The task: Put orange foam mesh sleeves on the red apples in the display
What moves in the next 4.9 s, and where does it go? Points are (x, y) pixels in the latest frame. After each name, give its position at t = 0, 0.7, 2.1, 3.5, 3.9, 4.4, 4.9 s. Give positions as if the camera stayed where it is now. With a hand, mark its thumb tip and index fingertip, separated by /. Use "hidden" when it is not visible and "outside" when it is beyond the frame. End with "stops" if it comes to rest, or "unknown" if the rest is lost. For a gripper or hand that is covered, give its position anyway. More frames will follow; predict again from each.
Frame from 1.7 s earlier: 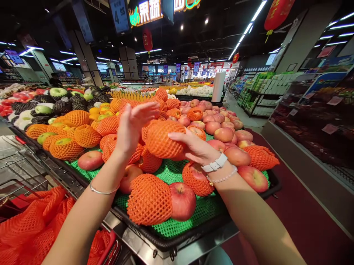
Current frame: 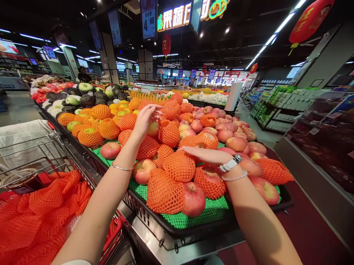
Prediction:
orange foam mesh sleeve: hidden hidden (101, 177) (186, 130) (192, 126) (197, 128) (197, 132)
left hand: (157, 107)/(161, 108) (133, 113)/(138, 115) (94, 170)/(89, 167) (188, 123)/(184, 117) (181, 116)/(183, 115) (177, 137)/(165, 142) (187, 133)/(186, 138)
right hand: (180, 150)/(175, 154) (178, 170)/(172, 162) (184, 143)/(180, 147) (208, 128)/(200, 131) (191, 133)/(196, 120) (196, 134)/(195, 127) (189, 136)/(197, 129)

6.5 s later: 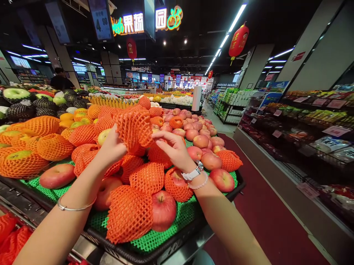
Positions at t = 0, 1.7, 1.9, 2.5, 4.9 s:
orange foam mesh sleeve: (134, 130) (139, 134) (144, 136) (143, 139) (144, 135)
red apple: (211, 160) (195, 128) (171, 124) (158, 136) (147, 135)
left hand: (144, 138)/(141, 125) (146, 141)/(144, 135) (149, 144)/(147, 139) (153, 152)/(149, 132) (152, 141)/(150, 126)
right hand: (156, 140)/(149, 140) (187, 132)/(197, 118) (170, 135)/(183, 111) (154, 151)/(158, 122) (157, 135)/(155, 128)

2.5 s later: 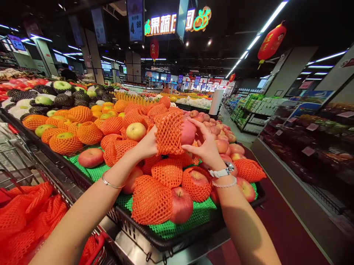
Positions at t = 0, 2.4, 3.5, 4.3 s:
orange foam mesh sleeve: (169, 134) (171, 131) (182, 140) (173, 134)
red apple: (185, 132) (176, 130) (182, 141) (175, 134)
left hand: (178, 147)/(174, 129) (179, 137)/(177, 123) (184, 170)/(180, 118) (174, 124)/(176, 123)
right hand: (179, 147)/(186, 120) (186, 132)/(182, 125) (172, 162)/(208, 123) (172, 149)/(188, 116)

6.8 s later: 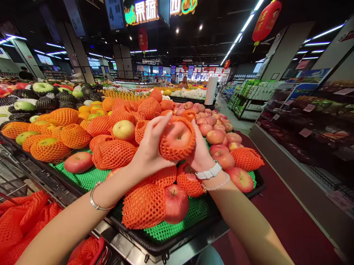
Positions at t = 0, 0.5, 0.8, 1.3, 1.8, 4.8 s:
orange foam mesh sleeve: (178, 139) (172, 140) (169, 140) (161, 126) (163, 128) (204, 146)
red apple: (178, 137) (172, 139) (169, 140) (160, 123) (163, 128) (204, 146)
right hand: (192, 117)/(175, 116) (196, 123)/(180, 105) (190, 139)/(167, 121) (166, 142)/(171, 110) (156, 153)/(165, 109) (208, 128)/(207, 128)

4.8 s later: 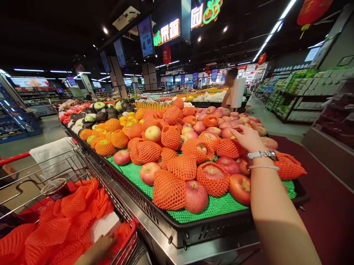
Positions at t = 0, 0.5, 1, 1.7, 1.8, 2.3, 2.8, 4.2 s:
orange foam mesh sleeve: hidden hidden (119, 232) (141, 171) (163, 151) (197, 131) (187, 118) (195, 126)
right hand: (230, 130)/(231, 130) (230, 128)/(228, 128) (230, 127)/(226, 128) (226, 126)/(223, 127) (223, 125)/(219, 126) (203, 134)/(203, 129) (207, 119)/(203, 113) (197, 121)/(205, 97)

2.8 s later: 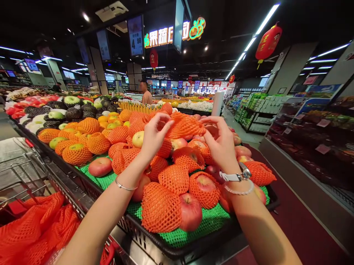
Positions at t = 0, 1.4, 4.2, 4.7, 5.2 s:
orange foam mesh sleeve: (183, 127) (191, 136) (158, 125) (165, 131) (172, 138)
red apple: (179, 144) hidden (178, 143) (191, 125) (186, 134)
left hand: (172, 121)/(170, 122) (184, 141)/(180, 149) (159, 133)/(164, 127) unknown
right hand: (203, 130)/(200, 123) (193, 131)/(201, 107) (180, 147)/(174, 137) (195, 123)/(196, 120) (179, 139)/(179, 121)

